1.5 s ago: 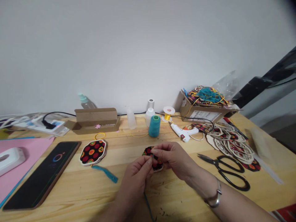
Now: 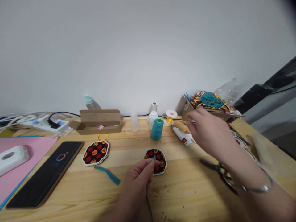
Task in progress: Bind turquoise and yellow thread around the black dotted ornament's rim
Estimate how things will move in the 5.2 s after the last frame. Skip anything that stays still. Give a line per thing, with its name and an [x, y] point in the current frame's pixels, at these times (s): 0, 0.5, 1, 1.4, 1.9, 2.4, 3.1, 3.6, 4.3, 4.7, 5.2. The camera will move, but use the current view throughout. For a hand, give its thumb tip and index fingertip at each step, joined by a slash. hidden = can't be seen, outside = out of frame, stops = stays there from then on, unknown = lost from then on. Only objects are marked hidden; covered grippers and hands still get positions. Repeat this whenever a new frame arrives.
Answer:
black scissors: [220, 170] [221, 171] [220, 172] [205, 183] [185, 184] [176, 179] [177, 177] [178, 176] [197, 186] [208, 170] [191, 159]
left hand: [154, 160]/[159, 165] [156, 160]/[159, 161] [155, 160]/[158, 161] [157, 161]/[161, 162] [155, 164]/[158, 163] [158, 167]/[162, 166] [158, 168]/[164, 165] [158, 170]/[164, 165] [151, 163]/[156, 163] [139, 156]/[155, 160] [137, 158]/[158, 156]
right hand: [187, 120]/[190, 122] [232, 177]/[220, 169] [233, 179]/[224, 172] [203, 204]/[189, 176] [181, 202]/[189, 201] [172, 192]/[180, 192] [172, 193]/[179, 192] [176, 190]/[178, 194] [208, 195]/[204, 190] [214, 175]/[215, 176] [188, 163]/[185, 164]

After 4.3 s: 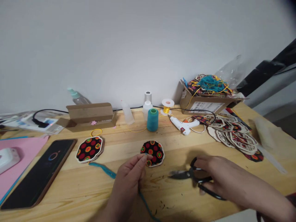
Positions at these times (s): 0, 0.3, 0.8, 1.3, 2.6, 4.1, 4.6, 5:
black scissors: [195, 176] [206, 158] [187, 150] [191, 154] stops
left hand: [146, 156]/[151, 155] [132, 150]/[151, 152] [128, 153]/[153, 149] [136, 161]/[154, 148] [142, 154]/[144, 157] [142, 154]/[144, 158] [142, 153]/[144, 157] [144, 154]/[148, 157]
right hand: [206, 182]/[202, 179] [212, 163]/[213, 164] [185, 154]/[182, 154] [149, 166]/[149, 170] [154, 145]/[153, 148] [151, 103]/[157, 110] unknown

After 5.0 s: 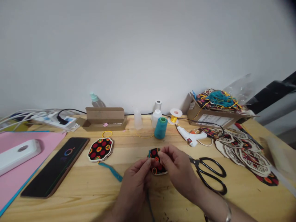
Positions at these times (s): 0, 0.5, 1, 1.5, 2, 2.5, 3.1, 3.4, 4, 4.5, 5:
turquoise thread bundle: [148, 194] [149, 193] [150, 193] [150, 193] [149, 193] [149, 195] [149, 196] [150, 196] [164, 159] [163, 150] [158, 158]
left hand: [153, 159]/[156, 163] [153, 160]/[156, 162] [154, 160]/[157, 158] [153, 159]/[156, 160] [154, 160]/[156, 161] [158, 164]/[161, 163] [158, 165]/[161, 171] [157, 165]/[157, 178] [156, 165]/[160, 167] [162, 171]/[169, 176] [159, 165]/[164, 170]
right hand: [160, 152]/[161, 159] [157, 162]/[155, 166] [157, 164]/[153, 165] [157, 166]/[152, 161] [158, 159]/[156, 157] [156, 159]/[156, 166] [157, 157]/[157, 165] [158, 157]/[159, 164] [178, 140]/[178, 144] [180, 144]/[180, 149] [159, 200]/[157, 208]

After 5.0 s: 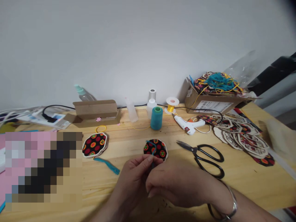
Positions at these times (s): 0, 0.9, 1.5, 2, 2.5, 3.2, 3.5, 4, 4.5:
black scissors: [198, 153] [198, 153] [198, 153] [198, 153] [198, 153] [199, 154] [199, 155] [187, 176] [175, 172]
turquoise thread bundle: [154, 150] [150, 186] [144, 187] [144, 189] [143, 188] [143, 192] [142, 193] [142, 193] [145, 194]
left hand: [155, 157]/[160, 162] [153, 154]/[155, 157] [151, 155]/[152, 163] [152, 156]/[153, 168] [152, 155]/[153, 157] [151, 155]/[153, 156] [151, 155]/[154, 156] [152, 155]/[154, 156] [155, 159]/[159, 155]
right hand: [155, 191]/[153, 198] outside [150, 157]/[148, 166] [151, 152]/[151, 156] [172, 136]/[171, 139] [207, 159]/[199, 149] [207, 163]/[202, 151] [186, 196]/[189, 182] [169, 184]/[181, 183]

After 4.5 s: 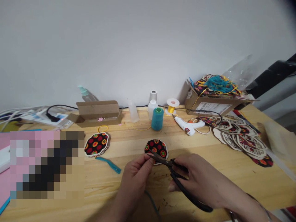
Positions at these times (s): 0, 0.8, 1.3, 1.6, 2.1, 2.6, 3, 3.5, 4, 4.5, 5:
black scissors: [176, 171] [176, 169] [191, 192] [217, 167] [219, 158] stops
turquoise thread bundle: [146, 192] [147, 192] [144, 187] [145, 188] [146, 187] [148, 190] [148, 192] [147, 186] [147, 188] [148, 196] [147, 187]
left hand: [156, 158]/[160, 155] [157, 159]/[162, 154] [149, 153]/[151, 154] [136, 146]/[150, 150] [135, 148]/[154, 146] [145, 150]/[157, 148] [158, 158]/[160, 165] [150, 153]/[151, 157] [153, 154]/[153, 161] [161, 162]/[160, 173] [152, 154]/[154, 158]
right hand: [170, 182]/[181, 182] [173, 181]/[176, 186] [198, 198]/[198, 194] [223, 172]/[223, 175] [173, 159]/[169, 154] [155, 158]/[153, 163] [157, 153]/[157, 158] [161, 150]/[158, 150] [157, 146]/[155, 149] [192, 52]/[184, 59] [185, 117]/[180, 121]

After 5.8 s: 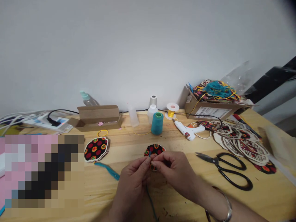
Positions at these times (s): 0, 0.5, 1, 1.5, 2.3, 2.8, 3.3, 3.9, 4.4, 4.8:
turquoise thread bundle: [148, 189] [147, 189] [147, 190] [147, 190] [146, 190] [147, 193] [151, 190] [153, 189] [159, 174] [156, 158]
left hand: [152, 160]/[154, 155] [151, 158]/[155, 155] [152, 159]/[155, 155] [153, 161]/[156, 156] [152, 159]/[155, 162] [156, 162]/[158, 166] [157, 165]/[161, 161] [148, 162]/[153, 163] [145, 159]/[149, 158] [153, 161]/[153, 160]
right hand: [155, 162]/[151, 167] [156, 164]/[153, 172] [155, 166]/[154, 175] [156, 165]/[157, 176] [155, 167]/[148, 171] [156, 160]/[152, 161] [159, 157]/[158, 163] [153, 173]/[140, 160] [158, 157]/[151, 160] [162, 151]/[156, 153]

